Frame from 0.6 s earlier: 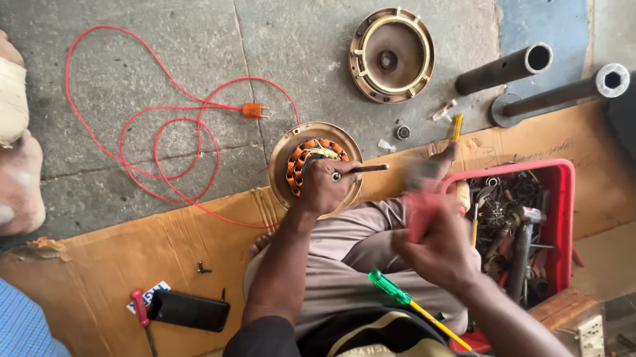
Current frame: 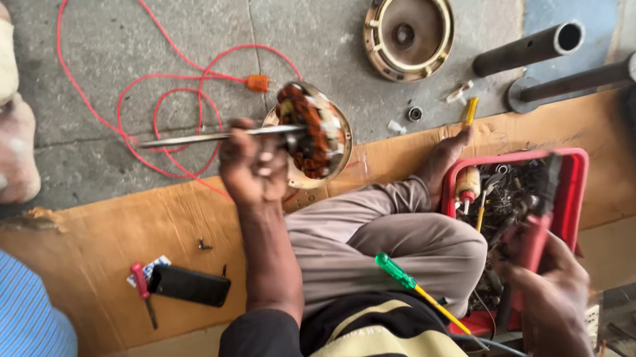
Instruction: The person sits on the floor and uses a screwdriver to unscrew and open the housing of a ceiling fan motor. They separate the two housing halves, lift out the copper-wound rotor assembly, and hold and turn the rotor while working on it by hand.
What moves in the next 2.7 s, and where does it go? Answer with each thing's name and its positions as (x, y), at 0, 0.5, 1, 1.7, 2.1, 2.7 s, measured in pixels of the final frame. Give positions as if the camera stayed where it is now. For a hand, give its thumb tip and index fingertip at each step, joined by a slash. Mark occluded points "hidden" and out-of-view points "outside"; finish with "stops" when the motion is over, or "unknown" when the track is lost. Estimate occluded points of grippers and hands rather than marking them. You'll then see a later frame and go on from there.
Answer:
copper-wound motor rotor: (310, 131) (315, 161) (378, 198) (401, 192) (386, 190) (346, 185)
thin metal rod tool: (221, 136) (234, 162) (310, 184) (204, 224) hidden hidden
red-handled pliers: (535, 226) (508, 284) (500, 258) stops
left hand: (230, 137)/(247, 123) (223, 162)/(235, 160) (310, 179)/(330, 179) (218, 217)/(214, 229) (230, 207)/(219, 220) (306, 210)/(341, 174)
right hand: (505, 268)/(523, 233) (497, 270)/(531, 273) (420, 213)/(372, 154) (494, 209)/(397, 166) (465, 197)/(388, 174) (378, 224)/(392, 173)

